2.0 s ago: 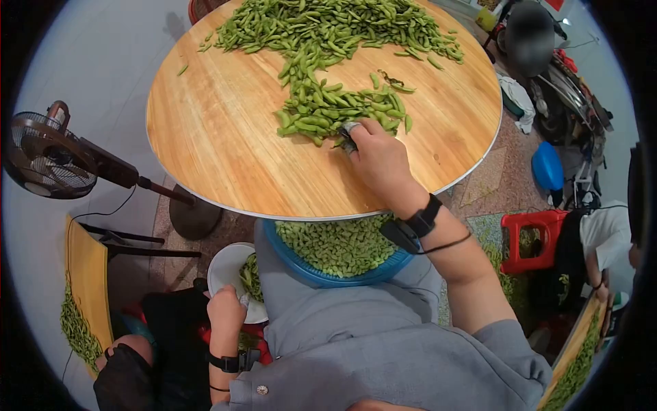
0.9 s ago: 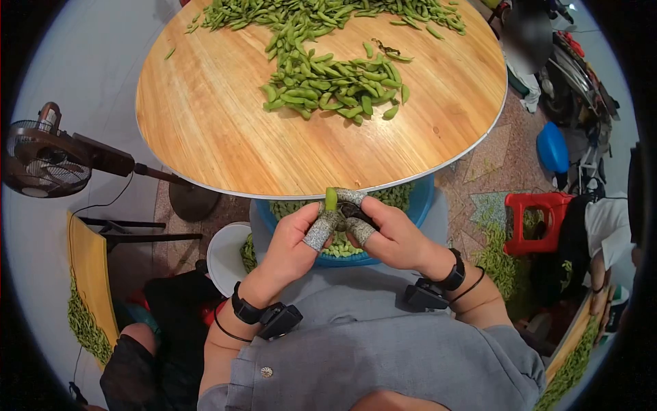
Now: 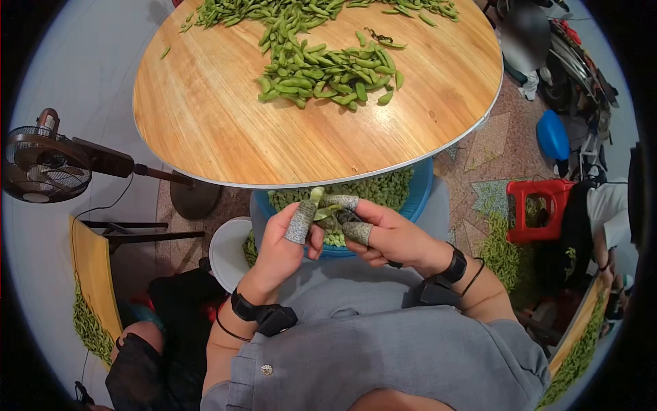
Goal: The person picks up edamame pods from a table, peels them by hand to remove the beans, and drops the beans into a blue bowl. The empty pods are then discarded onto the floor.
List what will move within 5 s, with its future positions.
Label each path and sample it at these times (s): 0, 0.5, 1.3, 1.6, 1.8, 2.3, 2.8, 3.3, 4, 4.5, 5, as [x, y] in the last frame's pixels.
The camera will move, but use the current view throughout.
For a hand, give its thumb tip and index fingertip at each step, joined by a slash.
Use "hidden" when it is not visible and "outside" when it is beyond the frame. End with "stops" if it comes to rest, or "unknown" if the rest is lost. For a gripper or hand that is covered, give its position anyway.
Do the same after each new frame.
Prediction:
small black peeling knife: [349, 218] [355, 221] [399, 146] [385, 94] [382, 148] [365, 209] [363, 214] [364, 215] [369, 203] [365, 204] [358, 210]
green edamame pod: [319, 204] [338, 238] [235, 265] hidden hidden hidden hidden hidden hidden hidden hidden
green edamame pod: [385, 99] [385, 99] [385, 99] [382, 100] [365, 150] [341, 203] [345, 213] [340, 212] [343, 214] [341, 220] [336, 214]
left hand: [316, 221]/[324, 220] [334, 250]/[341, 241] [238, 263]/[229, 261] [267, 251]/[257, 243] [317, 218]/[313, 207] [339, 214]/[345, 210] [343, 224]/[345, 230] [335, 221]/[328, 217] [331, 218]/[342, 222] [335, 225]/[340, 231] [329, 221]/[329, 224]
right hand: [352, 227]/[330, 215] [346, 236]/[346, 228] [391, 157]/[399, 148] [382, 106]/[395, 100] [372, 161]/[386, 152] [366, 223]/[348, 199] [363, 231]/[340, 211] [361, 221]/[341, 198] [359, 219]/[347, 212] [351, 221]/[343, 215] [347, 226]/[348, 218]

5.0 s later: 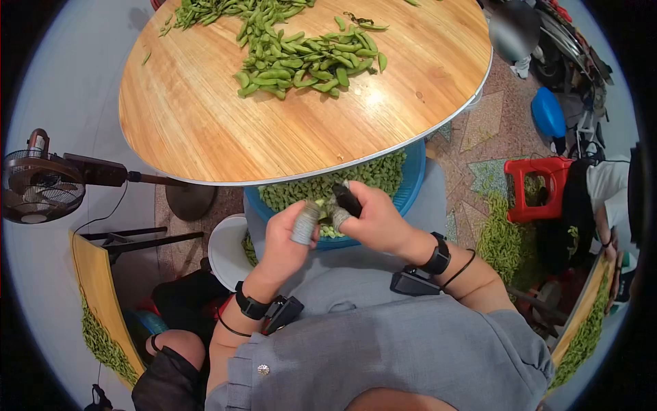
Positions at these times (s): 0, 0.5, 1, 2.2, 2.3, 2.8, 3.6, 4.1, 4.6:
small black peeling knife: [347, 200] [352, 205] [354, 157] [358, 145] [364, 148] [352, 181] [343, 190] [353, 190] [350, 183]
green edamame pod: [323, 207] [332, 218] [259, 225] hidden hidden hidden hidden hidden hidden
green edamame pod: hidden hidden hidden [330, 183] [330, 170] [328, 171] [323, 188] [337, 199] [334, 209]
left hand: [316, 214]/[317, 217] [326, 219]/[332, 226] [255, 229]/[261, 229] [320, 182]/[334, 176] [321, 181]/[332, 181] [328, 198]/[324, 192] [317, 198]/[312, 197] [322, 226]/[333, 220] [315, 234]/[328, 229]
right hand: [336, 217]/[337, 209] [344, 222]/[348, 211] [345, 166]/[346, 152] [341, 163]/[329, 153] [350, 167]/[335, 154] [355, 200]/[336, 177] [344, 209]/[322, 192] [345, 210]/[349, 183] [355, 198]/[359, 183]

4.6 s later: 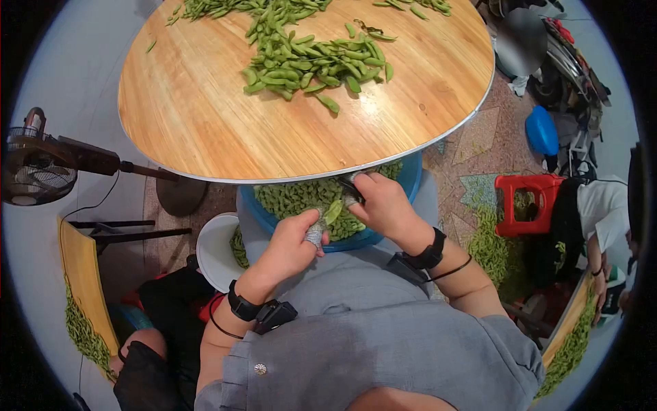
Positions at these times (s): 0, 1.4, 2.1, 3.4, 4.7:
small black peeling knife: [350, 188] [351, 198] [349, 201] [360, 194] [346, 202]
green edamame pod: [328, 103] [325, 189] [331, 201] [332, 202] [324, 199]
left hand: [313, 236]/[326, 232] [317, 206]/[325, 193] [317, 209]/[330, 206] [321, 212]/[318, 214] [311, 217]/[312, 211]
right hand: [354, 203]/[359, 189] [353, 216]/[334, 194] [351, 213]/[330, 202] [347, 208]/[346, 206] [343, 211]/[346, 198]

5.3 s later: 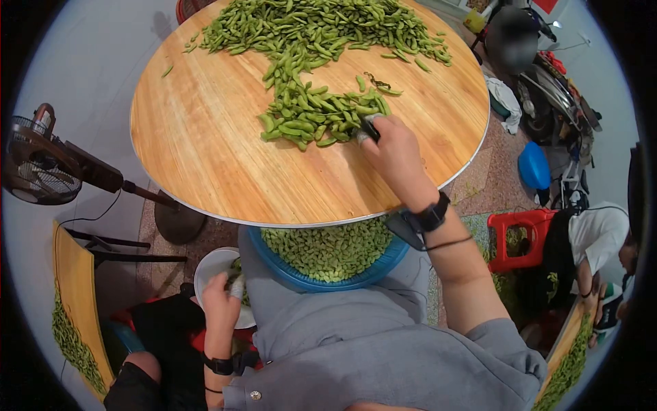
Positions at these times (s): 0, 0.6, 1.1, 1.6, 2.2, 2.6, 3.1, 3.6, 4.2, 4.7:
small black peeling knife: [370, 128] [374, 227] [364, 241] [361, 238] [364, 244] [353, 250] [383, 122] [379, 160] [372, 239] [361, 242]
green edamame pod: [359, 134] [351, 242] [345, 236] [342, 236] [344, 246] [341, 258] hidden hidden hidden hidden
green edamame pod: hidden hidden hidden hidden hidden hidden hidden [353, 161] [326, 221] [340, 230]
left hand: [238, 285]/[231, 273] [347, 261]/[352, 253] [334, 253]/[332, 250] [340, 246]/[340, 240] [327, 259]/[332, 256] [328, 271]/[330, 264] [228, 298]/[223, 283] [329, 253]/[334, 238] [330, 240]/[339, 231] [339, 247]/[344, 242]
right hand: [365, 135]/[372, 128] [364, 243]/[354, 225] [366, 257]/[346, 229] [362, 254]/[344, 241] [357, 255]/[358, 239] [353, 261]/[360, 250] [377, 130]/[386, 125] [360, 170]/[367, 155] [359, 251]/[353, 223] [365, 259]/[346, 241]

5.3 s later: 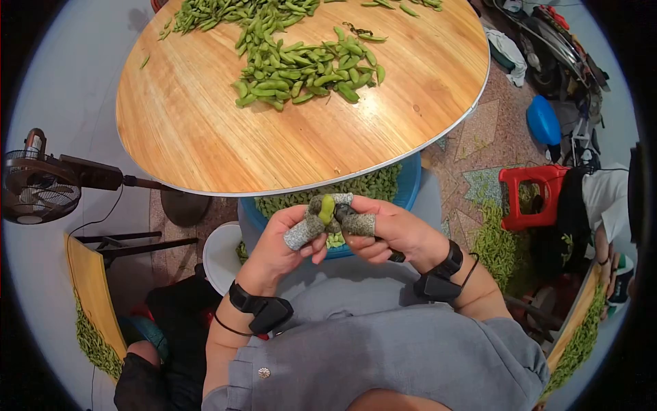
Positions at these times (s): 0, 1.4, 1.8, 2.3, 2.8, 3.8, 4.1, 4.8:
small black peeling knife: [345, 214] [343, 207] [342, 217] [336, 221] [350, 211] [363, 97] [364, 118] [347, 181]
green edamame pod: [326, 210] [315, 217] [322, 234] [318, 230] [322, 233] [239, 248] hidden hidden
green edamame pod: [348, 94] [348, 94] [348, 94] [348, 94] [348, 94] [347, 95] [333, 120] [325, 210]
left hand: [321, 222]/[326, 224] [301, 239]/[304, 233] [314, 237]/[317, 244] [305, 233]/[307, 226] [315, 220]/[322, 230] [235, 249]/[231, 246] [258, 248]/[255, 240] [317, 224]/[325, 226]
right hand: [352, 223]/[327, 214] [344, 215]/[343, 202] [330, 233]/[324, 226] [329, 239]/[331, 231] [334, 229]/[328, 216] [359, 108]/[370, 101] [346, 134]/[348, 119] [335, 200]/[331, 196]

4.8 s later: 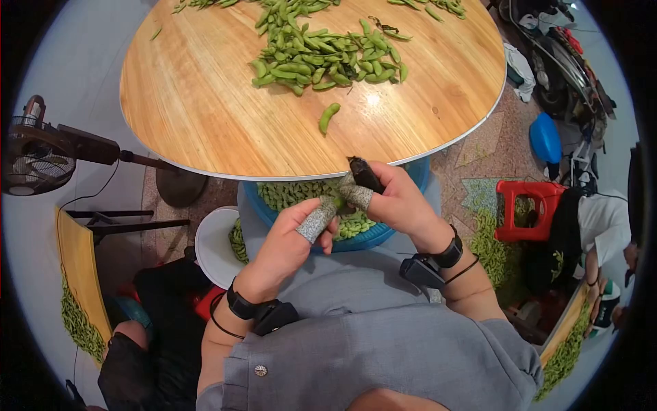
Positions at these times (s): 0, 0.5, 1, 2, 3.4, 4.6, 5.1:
small black peeling knife: [365, 175] [319, 108] [353, 205] [352, 209] [353, 216] [362, 198] [359, 195]
green edamame pod: [328, 117] [319, 117] [307, 196] [343, 206] [346, 207] [359, 205] [350, 199]
left hand: [331, 217]/[338, 219] [223, 262]/[221, 247] [315, 210]/[322, 202] [328, 221]/[329, 226] [328, 220]/[329, 223] [333, 220]/[340, 225] [331, 222]/[328, 215]
right hand: [352, 193]/[347, 189] [319, 131]/[335, 118] [347, 221]/[349, 209] [356, 225]/[332, 211] [353, 229]/[339, 219] [350, 204]/[350, 212] [344, 206]/[346, 211]

